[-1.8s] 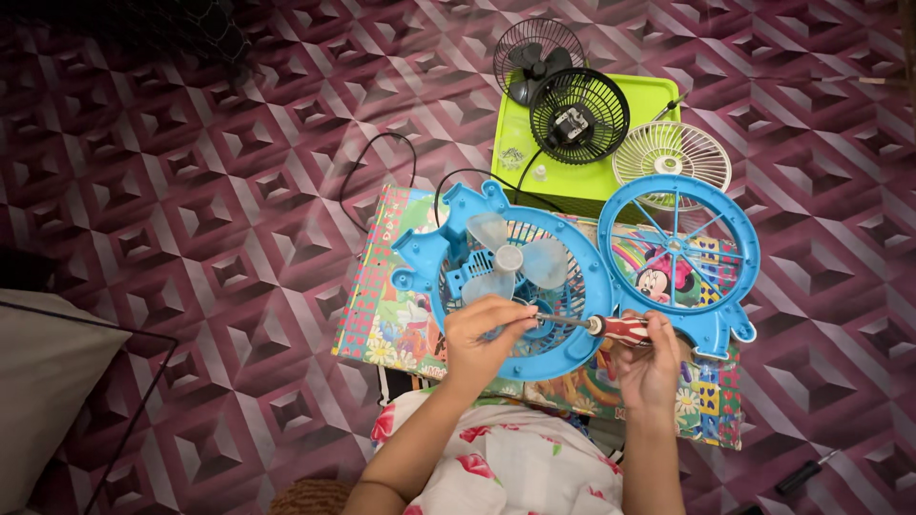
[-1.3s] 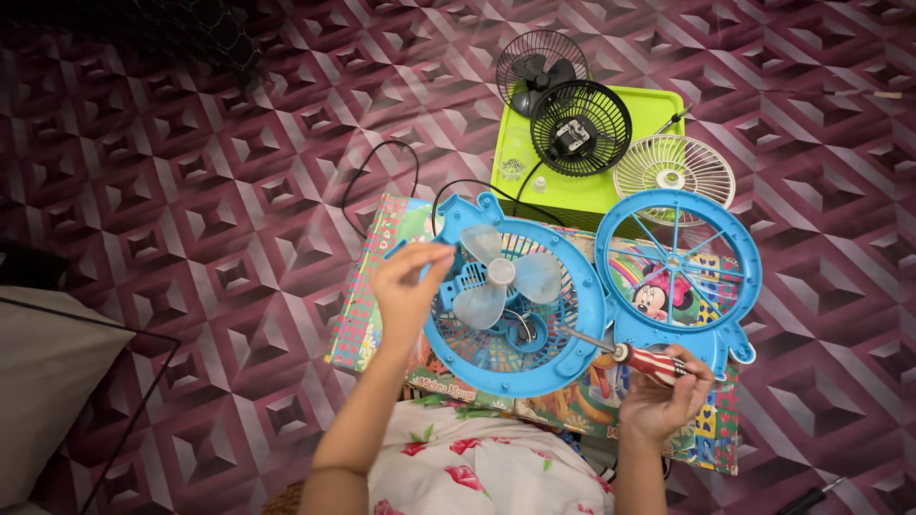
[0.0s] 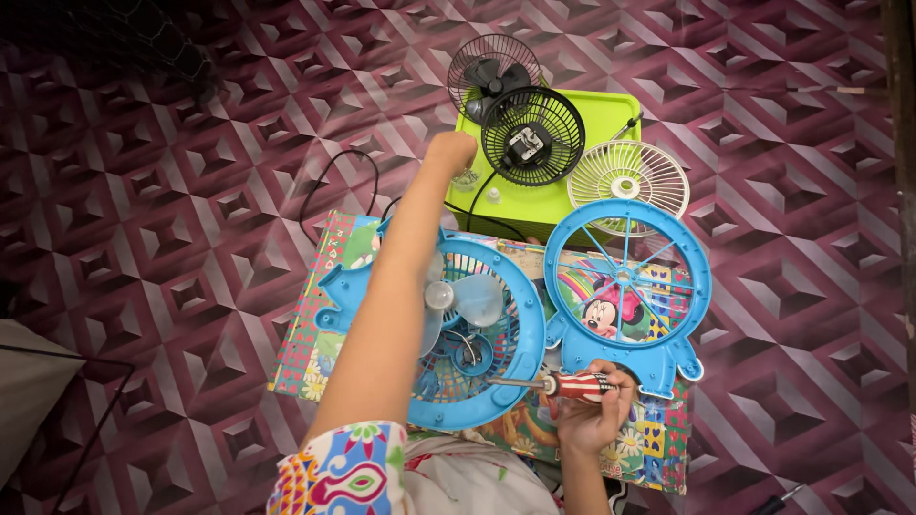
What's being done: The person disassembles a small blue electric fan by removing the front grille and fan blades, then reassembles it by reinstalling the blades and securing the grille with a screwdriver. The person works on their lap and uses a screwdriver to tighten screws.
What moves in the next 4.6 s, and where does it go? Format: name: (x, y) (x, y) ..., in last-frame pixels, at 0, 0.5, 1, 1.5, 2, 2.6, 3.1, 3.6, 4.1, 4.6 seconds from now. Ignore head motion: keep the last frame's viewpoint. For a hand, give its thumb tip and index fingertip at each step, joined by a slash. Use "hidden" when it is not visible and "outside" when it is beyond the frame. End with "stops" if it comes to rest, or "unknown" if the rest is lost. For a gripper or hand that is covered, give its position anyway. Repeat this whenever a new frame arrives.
red and white handled screwdriver: (563, 385) (574, 375) (586, 389) (583, 416) (550, 419) (540, 425) (524, 432) hidden hidden hidden
blue fan housing with rear grille: (447, 330) (447, 330) (447, 330) (428, 347) (432, 351) (417, 363) (418, 368) (440, 351) (451, 352) (449, 355)
translucent fan blades with motor mount: (439, 295) (439, 295) (439, 295) (439, 295) (430, 317) (418, 327) (415, 332) (434, 316) (424, 337) (435, 333)
left hand: (460, 167)/(465, 164) (362, 218)/(367, 184) (266, 377)/(287, 321) (325, 339)/(339, 313) (331, 353)/(355, 351) (305, 369)/(348, 336) (311, 389)/(346, 353) (343, 377)/(358, 378) (360, 388)/(373, 364) (360, 392)/(374, 370)
right hand: (617, 389)/(614, 376) (626, 393)/(617, 378) (627, 430)/(616, 410) (621, 467)/(619, 450) (575, 441)/(578, 425) (532, 435)/(546, 418) (506, 432)/(523, 408) (531, 439)/(553, 404) (423, 384)/(401, 323) (434, 376)/(409, 327)

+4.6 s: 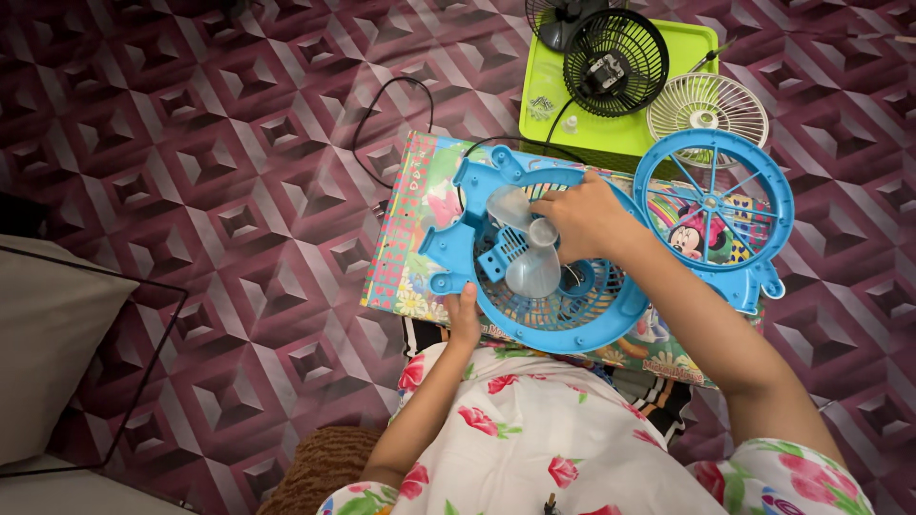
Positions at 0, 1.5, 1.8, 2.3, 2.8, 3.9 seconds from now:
translucent fan blades with motor mount: (541, 232) (643, 219) (645, 223) (620, 221) (560, 233) (558, 242)
left hand: (469, 287)/(471, 274) (478, 287)/(477, 277) (481, 288)/(479, 282) (485, 294)/(478, 280) (486, 294)/(476, 275) (479, 292)/(471, 272)
right hand: (565, 259)/(538, 214) (619, 254)/(648, 202) (619, 257)/(649, 210) (598, 251)/(626, 213) (566, 264)/(571, 226) (574, 257)/(543, 198)

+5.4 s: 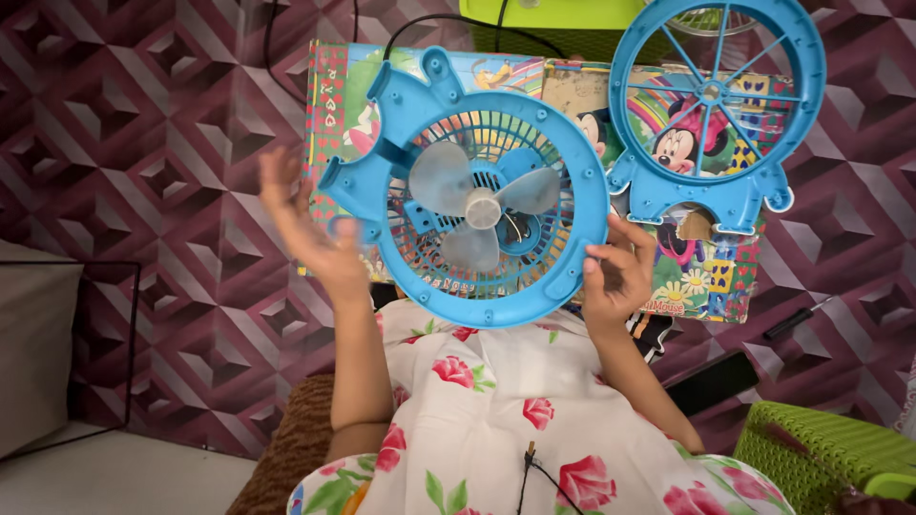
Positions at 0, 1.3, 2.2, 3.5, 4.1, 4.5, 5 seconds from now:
left hand: (364, 216)/(282, 161) (494, 208)/(486, 115) (498, 214)/(504, 136) (517, 270)/(511, 221) (502, 244)/(502, 219) (500, 242)/(501, 216) (409, 226)/(389, 192)
right hand: (588, 256)/(590, 246) (582, 265)/(578, 256) (581, 265)/(577, 257) (577, 266)/(573, 256) (577, 264)/(572, 255) (576, 262)/(570, 254) (562, 258)/(570, 247)

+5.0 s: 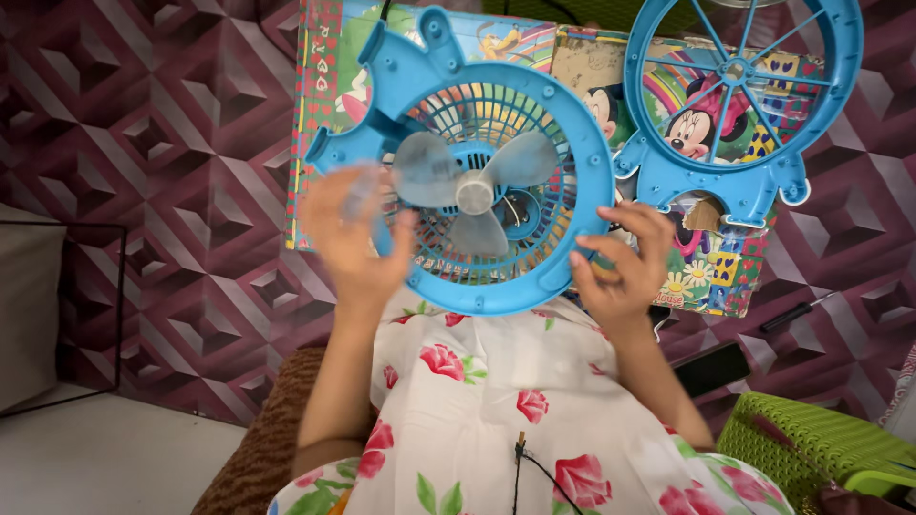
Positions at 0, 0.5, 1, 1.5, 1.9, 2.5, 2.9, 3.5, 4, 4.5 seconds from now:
translucent fan blades with motor mount: (474, 196) (477, 188) (470, 187) (465, 181) (468, 180) (491, 169) (488, 160) (459, 163) stops
left hand: (408, 211)/(386, 175) (374, 193)/(279, 162) (363, 209)/(329, 165) (366, 210)/(356, 171) (365, 213)/(355, 171) (368, 208)/(372, 176) (371, 208)/(379, 180) (373, 211)/(377, 176) (372, 214)/(378, 176) (374, 221)/(378, 181)
right hand: (572, 251)/(582, 241) (502, 199)/(463, 132) (502, 180)/(475, 145) (488, 191)/(472, 146) (491, 198)/(473, 143) (490, 189)/(488, 127) (491, 180)/(489, 117) (496, 157)/(435, 119) (529, 205)/(526, 197) (539, 215)/(542, 208)

